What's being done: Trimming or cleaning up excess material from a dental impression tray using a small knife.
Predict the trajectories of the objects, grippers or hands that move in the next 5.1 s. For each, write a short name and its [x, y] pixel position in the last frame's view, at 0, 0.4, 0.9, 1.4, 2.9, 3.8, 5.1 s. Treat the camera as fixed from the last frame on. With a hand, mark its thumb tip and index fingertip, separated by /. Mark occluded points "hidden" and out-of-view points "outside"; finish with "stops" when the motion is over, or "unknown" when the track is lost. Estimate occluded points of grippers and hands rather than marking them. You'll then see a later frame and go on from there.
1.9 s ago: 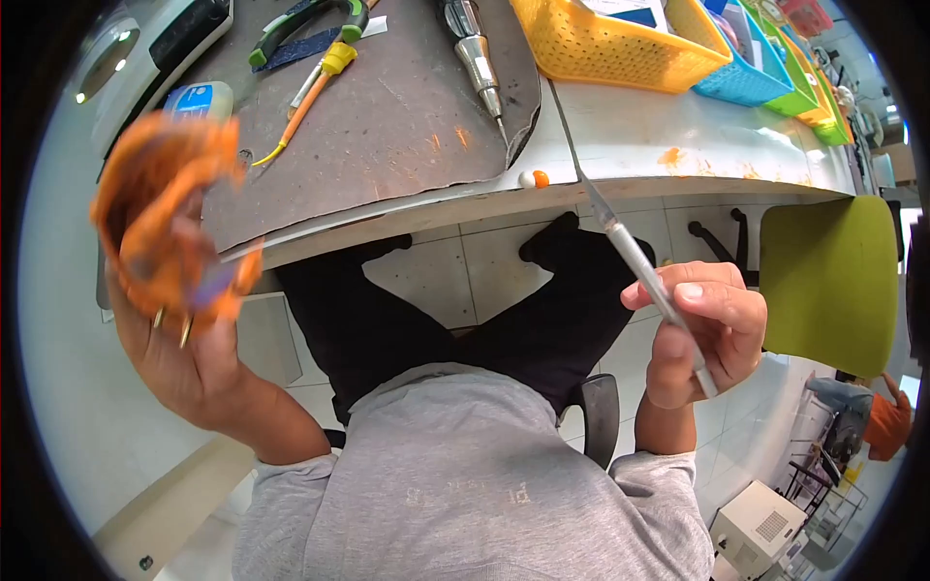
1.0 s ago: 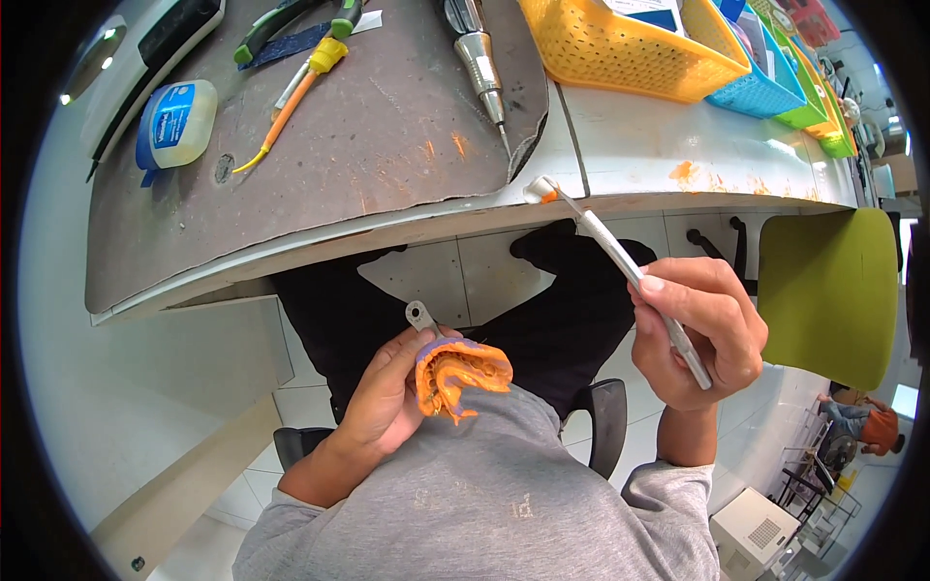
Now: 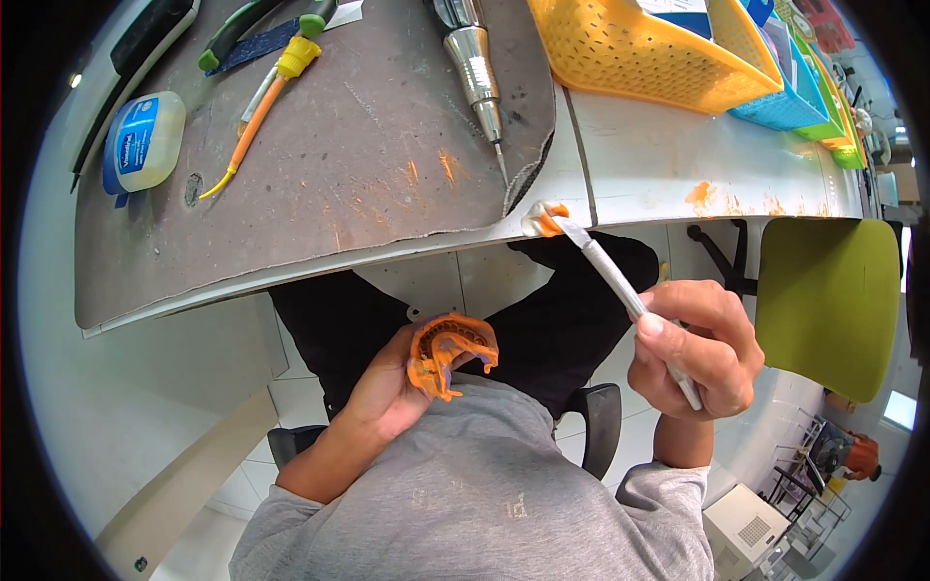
small silver craft knife: [629, 299] [645, 299] [644, 299] [638, 299] [649, 297] [664, 284] [658, 289]
right hand: [634, 326]/[651, 322] [650, 315]/[666, 310] [645, 329]/[664, 331] [633, 332]/[656, 337] [658, 321]/[671, 297] [657, 308]/[676, 292] [649, 309]/[662, 299]

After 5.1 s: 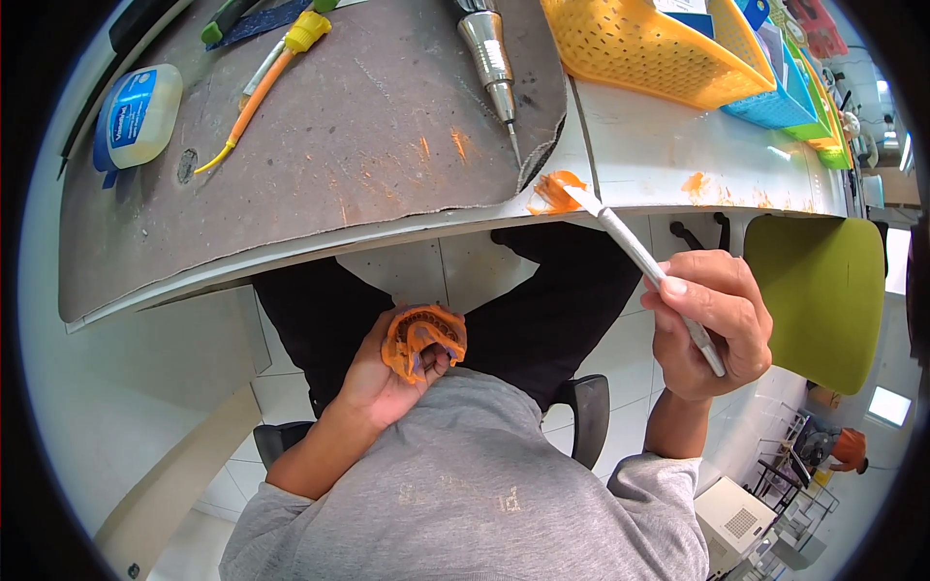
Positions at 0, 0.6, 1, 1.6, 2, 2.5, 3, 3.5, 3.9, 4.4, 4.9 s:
small silver craft knife: [654, 272] [634, 278] [644, 278] [655, 277] [643, 278] [647, 272] [636, 274] [653, 278] [640, 275] [656, 286] [674, 284]
right hand: [644, 293]/[659, 280] [630, 303]/[647, 293] [640, 293]/[658, 284] [645, 294]/[663, 279] [642, 303]/[653, 285] [646, 294]/[667, 280] [643, 298]/[659, 283] [645, 297]/[660, 285] [646, 294]/[663, 275] [649, 303]/[664, 292] [667, 292]/[690, 286]

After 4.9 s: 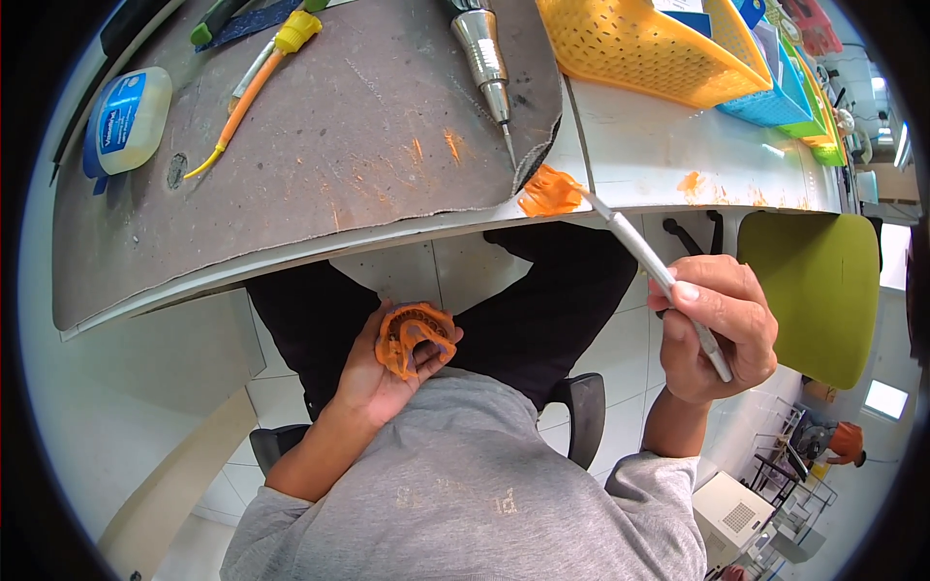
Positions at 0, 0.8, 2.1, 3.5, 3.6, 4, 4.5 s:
dental impression tray with orange and purple mold: [413, 336] [411, 336] [407, 340] [405, 328] [398, 330] [396, 349] [386, 346]
small silver craft knife: [668, 285] [655, 279] [597, 281] [742, 285] [734, 285] [666, 381] [569, 434]
right hand: [662, 292]/[685, 287] [660, 292]/[673, 271] [574, 287]/[585, 288] [760, 332]/[743, 297] [759, 341]/[744, 303] [674, 443]/[688, 389] [582, 475]/[591, 422]

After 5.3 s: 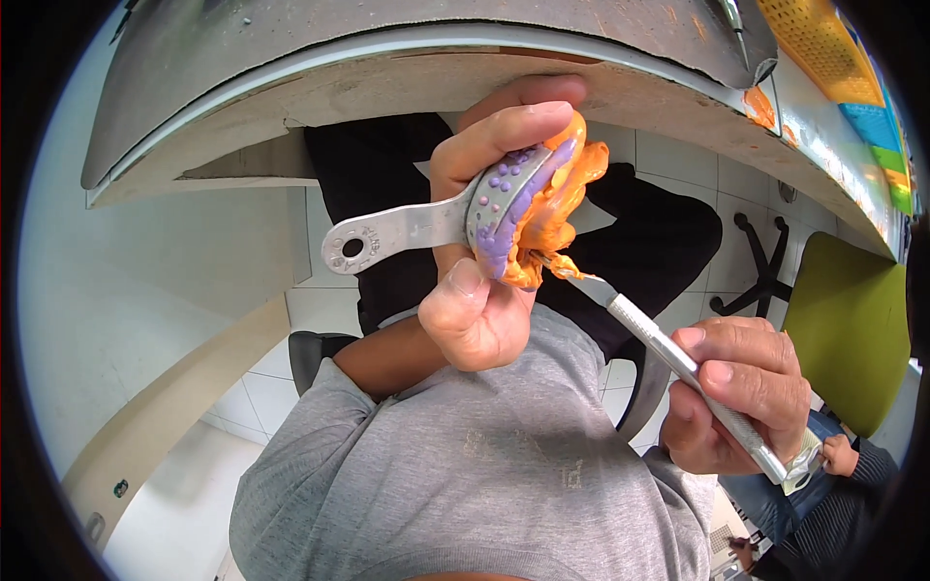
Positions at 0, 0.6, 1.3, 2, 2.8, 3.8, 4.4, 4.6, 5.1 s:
small silver craft knife: [680, 365] [659, 355] [656, 368] [657, 379] [653, 382] [649, 381] stops
left hand: [461, 287]/[534, 95] [446, 307]/[543, 103] [464, 301]/[532, 93] [467, 305]/[531, 88] unknown
right hand: [667, 397]/[713, 365] [621, 372]/[690, 353] [648, 392]/[684, 375] [647, 393]/[681, 387] [636, 391]/[675, 389] [634, 395]/[678, 388] [632, 393]/[676, 389] [634, 387]/[678, 381] [628, 384]/[671, 373]

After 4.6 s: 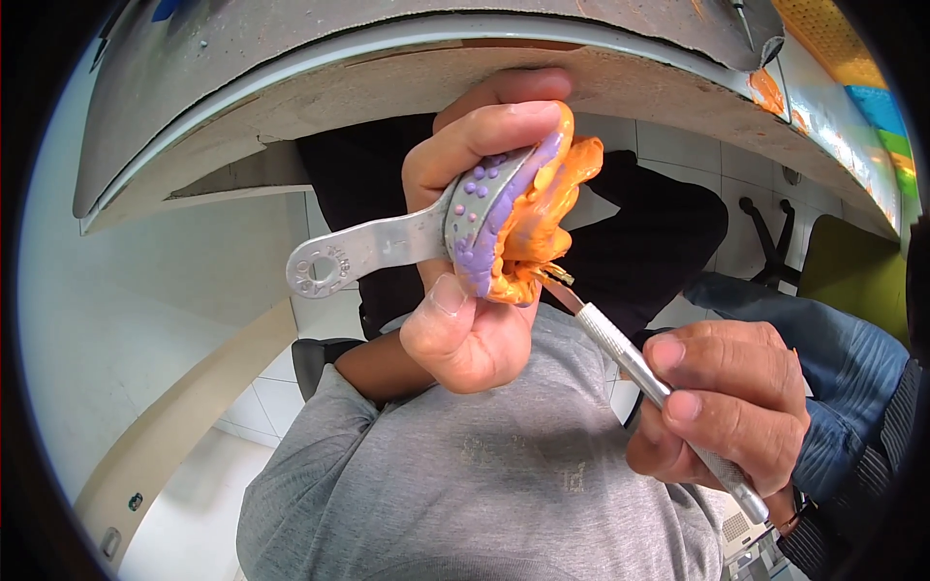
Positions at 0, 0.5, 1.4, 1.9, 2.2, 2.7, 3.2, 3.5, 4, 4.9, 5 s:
dental impression tray with orange and purple mold: [516, 211] [509, 211] [509, 207] [504, 213] [503, 212] [501, 211] [499, 210] [494, 207] [486, 202] [534, 214] [540, 210]
small silver craft knife: [654, 389] [646, 389] [655, 387] [652, 387] [658, 389] [660, 383] [655, 383] [655, 385] [682, 373] [681, 400] [680, 394]
left hand: [448, 339]/[495, 91] [435, 333]/[506, 95] [442, 329]/[485, 88] [431, 310]/[489, 93] unknown
right hand: [633, 399]/[677, 397] [627, 395]/[670, 389] [633, 399]/[677, 393] [629, 400]/[672, 391] [634, 401]/[678, 391] [642, 395]/[684, 387] [637, 392]/[682, 384] [636, 394]/[676, 385] [641, 407]/[718, 392] [643, 413]/[706, 414] [643, 408]/[705, 408]

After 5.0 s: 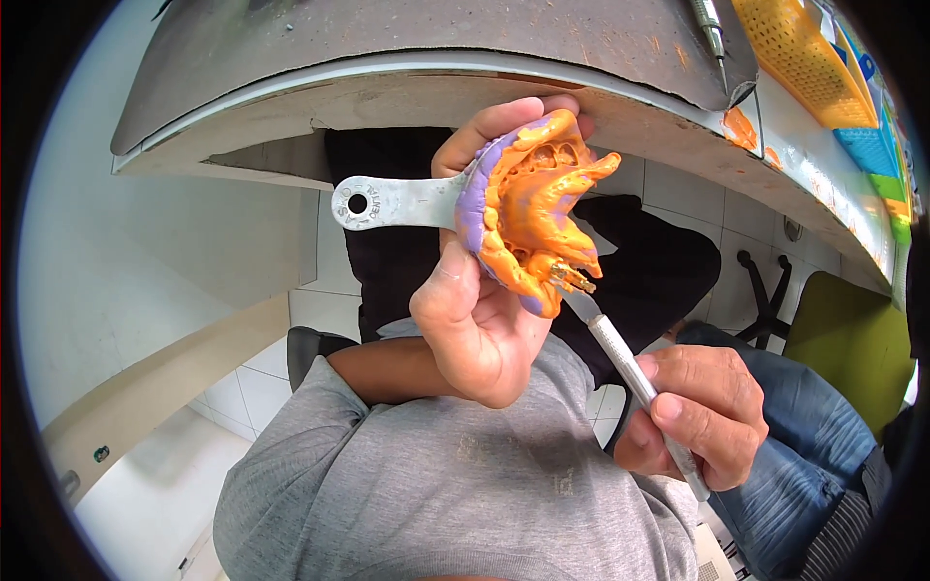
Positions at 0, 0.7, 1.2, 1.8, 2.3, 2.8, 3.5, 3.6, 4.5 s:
small silver craft knife: [641, 389] [668, 407] [626, 399] [628, 393] [627, 390] [629, 382] stops
left hand: [452, 253]/[515, 101] [455, 253]/[539, 100] [461, 263]/[517, 88] unknown
right hand: [607, 404]/[662, 400] [635, 451]/[683, 435] [617, 420]/[656, 406] [619, 410]/[656, 395] [617, 419]/[657, 402] [622, 414]/[658, 397] [622, 413]/[660, 388] stops

